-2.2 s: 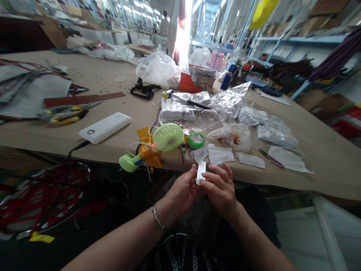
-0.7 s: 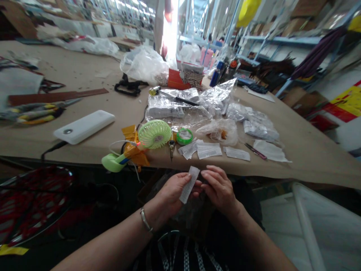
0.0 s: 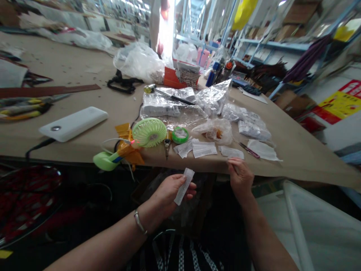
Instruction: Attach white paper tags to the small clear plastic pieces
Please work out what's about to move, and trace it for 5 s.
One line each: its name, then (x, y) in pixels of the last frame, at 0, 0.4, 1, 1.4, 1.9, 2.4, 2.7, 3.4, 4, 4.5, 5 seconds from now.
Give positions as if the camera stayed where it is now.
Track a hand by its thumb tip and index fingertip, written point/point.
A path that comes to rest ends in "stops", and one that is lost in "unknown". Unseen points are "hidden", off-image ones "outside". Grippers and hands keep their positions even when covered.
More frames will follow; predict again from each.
white paper tags: (184, 187) (181, 184) (181, 186) (185, 197) (183, 197) (180, 195) (178, 194) (166, 174) (164, 165) (164, 167) (164, 171)
left hand: (189, 177)/(191, 179) (189, 177)/(188, 180) (187, 176)/(188, 179) (192, 185)/(196, 191) (191, 187)/(193, 193) (188, 185)/(189, 191) (185, 183)/(188, 188) (166, 175)/(170, 178) (163, 160)/(167, 166) (163, 163)/(167, 166) (162, 168)/(166, 170)
right hand: (229, 165)/(227, 163) (184, 196)/(178, 196) (186, 194)/(184, 185) (193, 190)/(183, 182) (191, 183)/(187, 172) (188, 183)/(184, 176) (187, 180)/(186, 172) (169, 171)/(171, 173) (167, 161)/(168, 164) (168, 163)/(168, 165) (177, 168)/(174, 164)

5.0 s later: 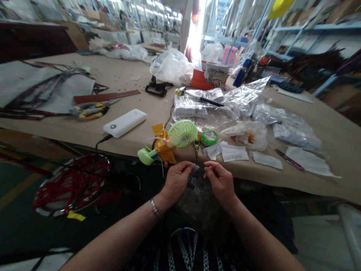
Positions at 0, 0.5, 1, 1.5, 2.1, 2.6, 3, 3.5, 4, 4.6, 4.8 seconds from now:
white paper tags: (193, 170) (196, 175) (197, 181) hidden hidden hidden hidden hidden hidden hidden hidden
white paper tags: hidden hidden hidden hidden hidden (217, 159) (201, 183) (182, 192) (166, 203) stops
left hand: (192, 168)/(195, 169) (194, 177)/(196, 176) (194, 183)/(197, 181) (190, 182)/(192, 175) (202, 177)/(204, 181) (194, 176)/(195, 178) (203, 173)/(208, 178) (187, 183)/(189, 183) (170, 193)/(173, 192) stops
right hand: (207, 169)/(204, 165) (211, 172)/(207, 166) (198, 185)/(198, 183) (212, 167)/(212, 155) (218, 161)/(215, 160) (219, 167)/(215, 165) (204, 195)/(200, 196) (203, 196)/(201, 195) (194, 212)/(197, 209) (195, 209)/(197, 206) (195, 205)/(196, 208)

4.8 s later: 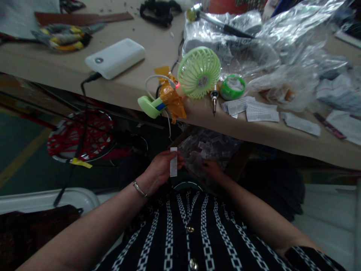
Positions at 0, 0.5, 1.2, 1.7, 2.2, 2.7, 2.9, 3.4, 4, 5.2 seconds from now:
white paper tags: (174, 162) (184, 168) (182, 167) (177, 167) (173, 165) (175, 169) (177, 173) (178, 187) (180, 191) (178, 170)
white paper tag: hidden hidden hidden hidden hidden (204, 154) (206, 158) (213, 171) (220, 169) (238, 78)
left hand: (178, 154)/(180, 153) (190, 160)/(192, 159) (187, 159)/(190, 159) (183, 158)/(185, 157) (178, 156)/(181, 156) (181, 160)/(183, 160) (182, 163)/(185, 162) (185, 175)/(187, 174) (187, 180)/(189, 180) (184, 157)/(185, 158)
right hand: (201, 165)/(201, 168) (205, 172)/(203, 173) (210, 169)/(209, 172) (210, 165)/(211, 169) (199, 146)/(200, 146) (213, 160)/(214, 165) (216, 165)/(217, 169) (226, 181)/(226, 184) (232, 183)/(229, 180) (245, 89)/(243, 81)

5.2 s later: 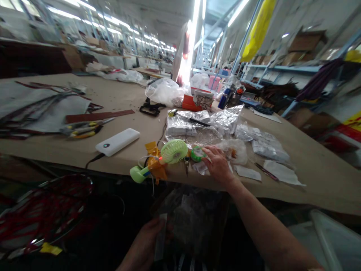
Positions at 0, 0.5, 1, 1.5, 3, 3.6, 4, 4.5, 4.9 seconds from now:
white paper tags: (161, 236) (185, 221) (189, 223) (193, 224) (193, 221) (196, 217) (190, 215) (190, 218) (192, 226)
left hand: (167, 219)/(169, 219) (190, 209)/(191, 209) (195, 207)/(195, 211) (199, 207)/(201, 211) (198, 207)/(199, 208) (199, 203)/(202, 205) (198, 204)/(197, 204) (197, 203)/(198, 205) (199, 210)/(202, 215)
right hand: (204, 158)/(203, 153) (219, 184)/(218, 172) (217, 183)/(215, 174) (222, 177)/(218, 176) (244, 184)/(244, 174) (228, 203)/(225, 201) (194, 229)/(192, 232) (195, 228)/(191, 230) (200, 209)/(199, 203)

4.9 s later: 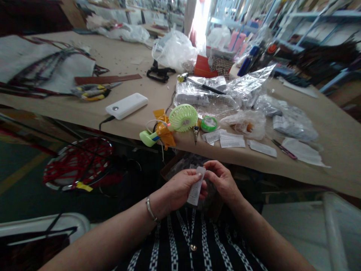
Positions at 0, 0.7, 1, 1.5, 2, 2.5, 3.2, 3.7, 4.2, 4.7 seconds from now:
white paper tags: (196, 186) (196, 191) (196, 194) (195, 199) (191, 177) (189, 186) (190, 165) (192, 152) stops
left hand: (204, 174)/(207, 179) (206, 182)/(207, 187) (205, 186)/(206, 188) (205, 188)/(206, 191) (195, 168)/(197, 167) (197, 175)/(200, 176) (192, 168)/(194, 172) (190, 148)/(193, 152) (190, 145)/(193, 149) (192, 145)/(195, 149)
right hand: (205, 173)/(205, 169) (202, 180)/(196, 171) (201, 183)/(197, 171) (202, 188)/(197, 175) (190, 199)/(198, 166) (197, 189)/(200, 168) (193, 162)/(194, 165) (194, 148)/(194, 152) (196, 145)/(195, 147) (197, 145)/(196, 147)

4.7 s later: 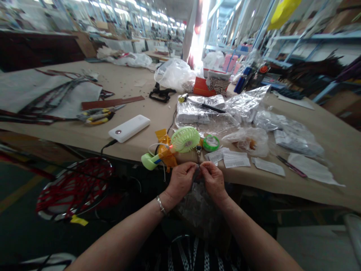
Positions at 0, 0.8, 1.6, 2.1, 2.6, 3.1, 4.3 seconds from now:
white paper tags: hidden (217, 160) (212, 181) (212, 188) (218, 190) (216, 192) (213, 194)
left hand: (196, 167)/(200, 171) (195, 181)/(199, 182) (214, 174)/(217, 178) (218, 181)/(219, 182) (226, 184)/(228, 183) (223, 184)/(225, 185) (222, 187)/(222, 187)
right hand: (201, 167)/(200, 169) (215, 168)/(212, 163) (216, 192)/(211, 191) (235, 171)/(231, 166) (223, 194)/(218, 193) (242, 184)/(242, 172) (217, 202)/(211, 203)

